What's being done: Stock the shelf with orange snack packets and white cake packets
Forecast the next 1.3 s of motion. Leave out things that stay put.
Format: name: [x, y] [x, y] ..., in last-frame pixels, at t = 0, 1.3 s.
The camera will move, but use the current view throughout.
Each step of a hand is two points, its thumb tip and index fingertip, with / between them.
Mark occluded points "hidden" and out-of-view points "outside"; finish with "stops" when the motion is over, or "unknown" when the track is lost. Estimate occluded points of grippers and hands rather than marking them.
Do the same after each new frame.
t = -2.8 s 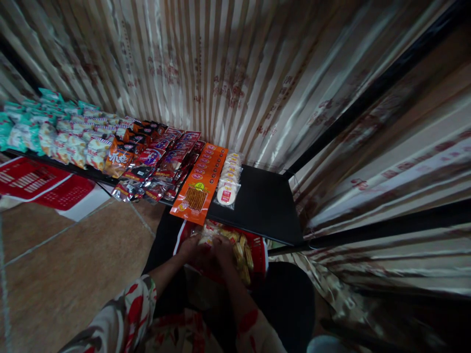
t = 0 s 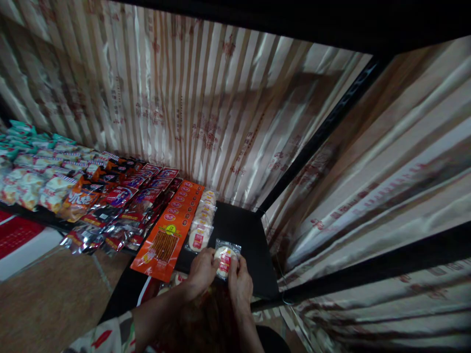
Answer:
white cake packet with red label: [225, 260] [231, 218]
left hand: [216, 259]/[217, 258] [230, 228]/[229, 222]
right hand: [236, 258]/[235, 257] [236, 224]/[240, 220]

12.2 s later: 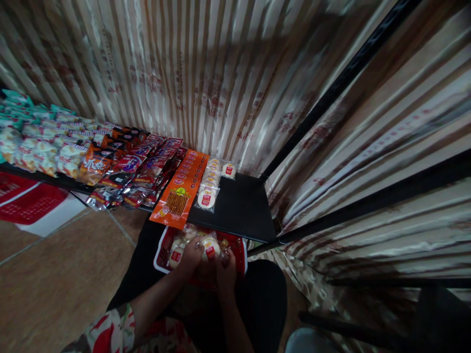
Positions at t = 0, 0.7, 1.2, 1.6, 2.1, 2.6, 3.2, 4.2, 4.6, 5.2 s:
white cake packet with red label: [210, 249] [221, 242] [233, 223] [234, 213] [234, 203] [232, 193] [231, 183] [230, 175] stops
left hand: [202, 247]/[205, 240] [213, 234]/[214, 225] [225, 224]/[224, 210] [229, 223]/[229, 209] [231, 220]/[231, 204] [233, 211]/[231, 198] [236, 200]/[233, 188] [236, 188]/[233, 181] [233, 187]/[230, 182] [237, 198]/[236, 194]

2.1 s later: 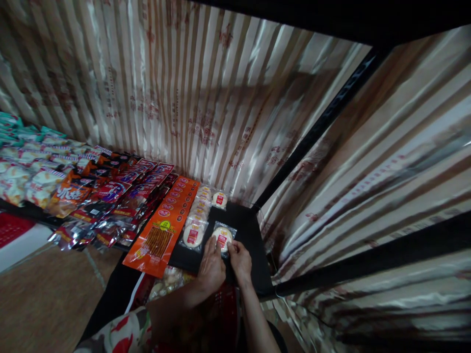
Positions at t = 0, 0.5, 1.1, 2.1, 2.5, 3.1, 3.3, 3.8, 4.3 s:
white cake packet with red label: [222, 239] [221, 226] [221, 215] [220, 204] stops
left hand: [218, 263]/[219, 242] [221, 251]/[220, 233] [225, 235]/[222, 221] [226, 221]/[222, 212] [222, 220]/[220, 212] [226, 234]/[225, 228] [225, 241]/[225, 238] [218, 269]/[222, 270] [208, 299]/[212, 291]
right hand: [230, 244]/[229, 243] [229, 230]/[228, 230] [229, 218]/[228, 218] [227, 208]/[226, 209] [226, 208]/[228, 208] [230, 221]/[227, 219] [228, 227]/[225, 225] [226, 251]/[222, 247] [215, 282]/[210, 276]

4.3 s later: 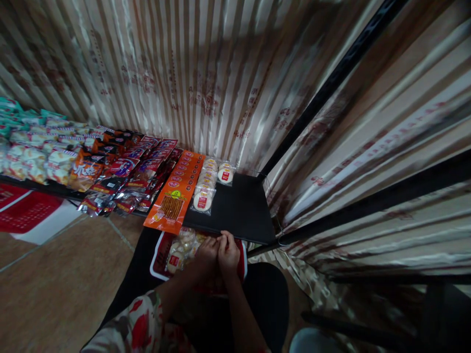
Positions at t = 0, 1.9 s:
left hand: [220, 251]/[224, 246] [201, 261]/[195, 243]

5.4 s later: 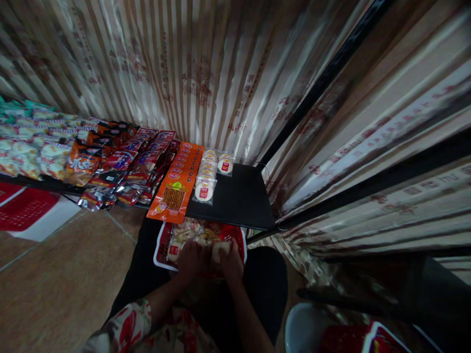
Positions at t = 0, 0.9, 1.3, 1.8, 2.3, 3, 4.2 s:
white cake packet with red label: [220, 251] [217, 244] [226, 245] [228, 239] [232, 229] [235, 208] [232, 184]
left hand: [200, 248]/[199, 247] [207, 244]/[211, 245] [213, 242]/[218, 235] [223, 238]/[220, 233] [226, 229]/[223, 224] [227, 213]/[229, 204] [235, 197]/[232, 189]
right hand: [219, 250]/[223, 242] [220, 251]/[221, 244] [231, 253]/[230, 249] [239, 245]/[232, 239] [241, 234]/[240, 228] [242, 212]/[242, 209] [238, 186]/[237, 186]

